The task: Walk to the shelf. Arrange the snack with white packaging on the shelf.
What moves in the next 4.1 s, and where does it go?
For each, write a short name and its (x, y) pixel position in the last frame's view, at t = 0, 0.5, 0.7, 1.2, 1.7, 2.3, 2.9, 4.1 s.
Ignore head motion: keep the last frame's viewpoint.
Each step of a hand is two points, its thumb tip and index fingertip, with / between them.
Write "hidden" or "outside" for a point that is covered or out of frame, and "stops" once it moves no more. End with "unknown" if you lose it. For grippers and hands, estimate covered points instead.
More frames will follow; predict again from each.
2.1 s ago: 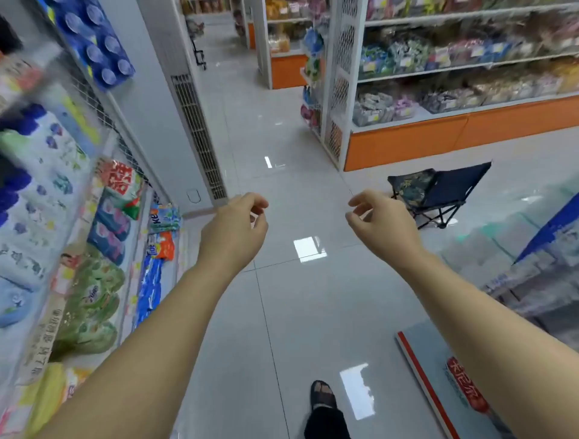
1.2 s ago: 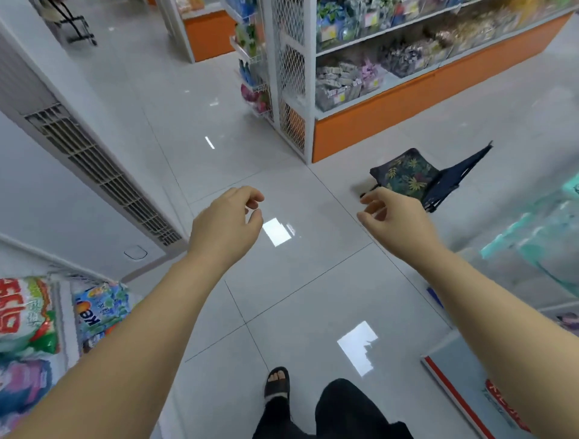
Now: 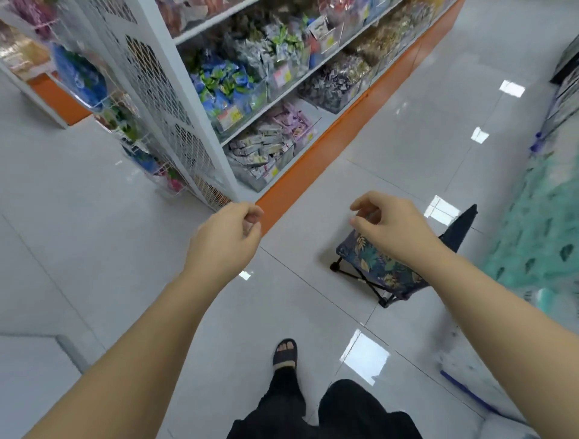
left hand: (255, 219)/(263, 211) (317, 100)/(323, 97) (323, 65)/(328, 61) (306, 57)/(308, 58) (300, 57)/(300, 58) (294, 106)/(293, 104) (292, 131)/(290, 129) (271, 157)/(268, 152)
right hand: (349, 214)/(349, 207) (375, 110)/(376, 108) (372, 78)/(371, 78) (338, 37)/(338, 38) (323, 37)/(321, 41) (311, 102)/(308, 104) (298, 129)/(298, 134) (282, 142)/(273, 135)

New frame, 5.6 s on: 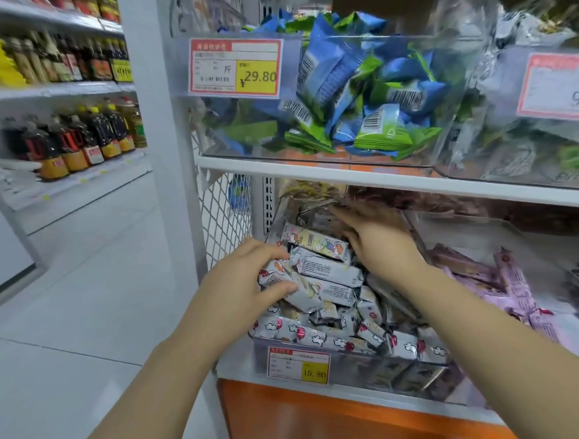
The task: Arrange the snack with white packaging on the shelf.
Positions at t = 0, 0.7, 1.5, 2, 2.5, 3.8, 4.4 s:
white cartoon-print snack bar: (291, 284) (308, 301) (304, 283) (395, 297) (408, 308) (457, 298) (463, 303)
left hand: (299, 282)/(295, 250) (310, 280)/(310, 260) (289, 273)/(311, 240) (343, 298)/(359, 274) (346, 322)/(344, 329) (394, 320)/(397, 304) (422, 347)/(412, 329)
right hand: (347, 233)/(331, 207) (338, 334)/(332, 322) (339, 298)/(330, 257) (384, 293)/(401, 227) (396, 304)/(413, 250) (451, 296)/(477, 271) (456, 299)/(485, 276)

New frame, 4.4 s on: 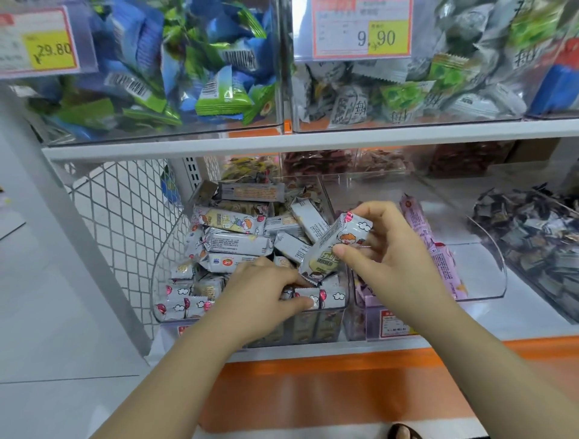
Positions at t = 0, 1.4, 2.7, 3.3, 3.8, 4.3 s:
white cartoon-print snack bar: (334, 248) (319, 304) (311, 312) stops
white cartoon-print snack bar: (294, 248) (294, 248) (294, 248) (292, 245) (286, 265) (295, 212)
white snack bar with printed text: (310, 220) (310, 220) (310, 220) (290, 216) (291, 225) (291, 225)
left hand: (319, 296)/(315, 282) (328, 293)/(324, 270) (304, 276)/(309, 267) (239, 260)/(245, 242) (237, 263)/(242, 240) (234, 259)/(238, 239)
right hand: (331, 246)/(346, 219) (338, 313)/(329, 292) (329, 273)/(323, 263) (302, 249)/(296, 240) (278, 281)/(283, 249) (294, 223)/(299, 199)

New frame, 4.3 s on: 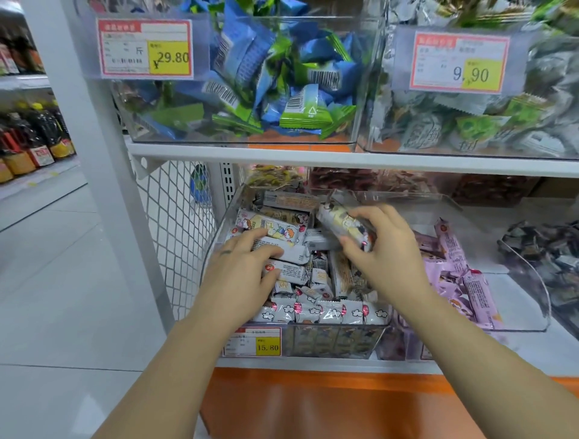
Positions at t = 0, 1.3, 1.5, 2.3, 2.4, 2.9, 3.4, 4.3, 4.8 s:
white cartoon-print snack bar: (344, 225) (320, 207) stops
white cartoon-print snack bar: hidden (361, 267) (362, 269) (362, 267) (362, 260) (372, 260) (369, 285) (369, 285) hidden
white cartoon-print snack bar: hidden hidden hidden hidden hidden hidden (305, 276) (326, 274) (295, 255)
left hand: (279, 266)/(282, 246) (313, 277)/(320, 267) (324, 277)/(332, 270) (368, 267)/(370, 234) (368, 257)/(369, 230) (363, 266)/(374, 241) (300, 278)/(313, 273) (321, 248)/(321, 255) (274, 224)/(279, 232)
right hand: (342, 236)/(347, 214) (362, 291)/(349, 281) (357, 273)/(358, 278) (372, 240)/(358, 237) (362, 240)/(357, 227) (372, 249)/(366, 224) (365, 275)/(349, 267) (371, 269)/(358, 264) (339, 273)/(322, 263)

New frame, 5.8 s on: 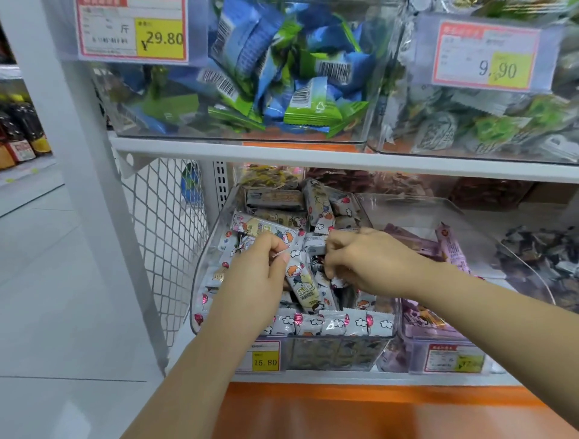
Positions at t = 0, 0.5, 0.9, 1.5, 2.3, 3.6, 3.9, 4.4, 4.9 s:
white cartoon-print snack bar: (302, 281) (337, 285) (344, 298) (353, 307) (344, 303) (351, 302) (352, 304) (335, 302) hidden
left hand: (289, 249)/(291, 257) (326, 259)/(327, 264) (343, 281)/(340, 287) (345, 285)/(354, 294) (332, 281)/(330, 276) (349, 300)/(348, 293) (347, 295)/(340, 299) (321, 270)/(331, 266) (241, 285)/(256, 280)
right hand: (334, 271)/(324, 274) (348, 271)/(336, 276) (365, 289)/(356, 284) (365, 285)/(361, 283) (351, 291)/(338, 284) (365, 284)/(364, 289) (372, 282)/(370, 287) (365, 279)/(355, 279) (319, 301)/(315, 306)

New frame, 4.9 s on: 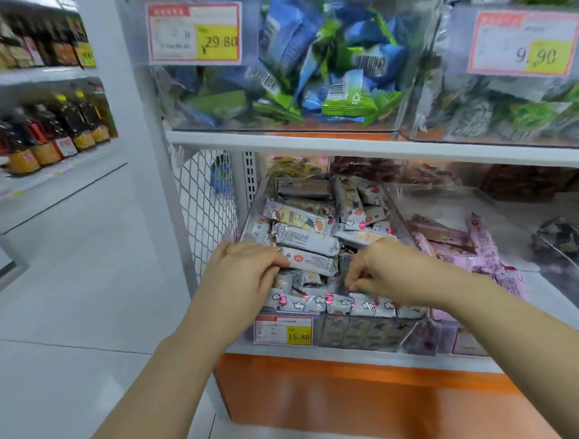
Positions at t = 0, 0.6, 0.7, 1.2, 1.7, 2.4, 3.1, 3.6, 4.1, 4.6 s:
white cartoon-print snack bar: hidden hidden hidden hidden hidden hidden (334, 282) (334, 274) (354, 249) (358, 246)
left hand: (275, 267)/(288, 262) (273, 263)/(287, 257) (278, 261)/(291, 253) (270, 275)/(292, 245) (268, 272)/(290, 242) (273, 267)/(290, 241) (272, 271)/(290, 242) (269, 280)/(290, 245) (311, 250)/(323, 225) (362, 266)/(355, 240)
right hand: (347, 284)/(342, 288) (328, 255)/(326, 272) (326, 250)/(317, 266) (334, 248)/(327, 261) (333, 272)/(331, 270) (321, 284)/(338, 282) (333, 295)/(331, 287) (333, 291)/(338, 286) (353, 250)/(352, 229) (381, 253)/(371, 217)

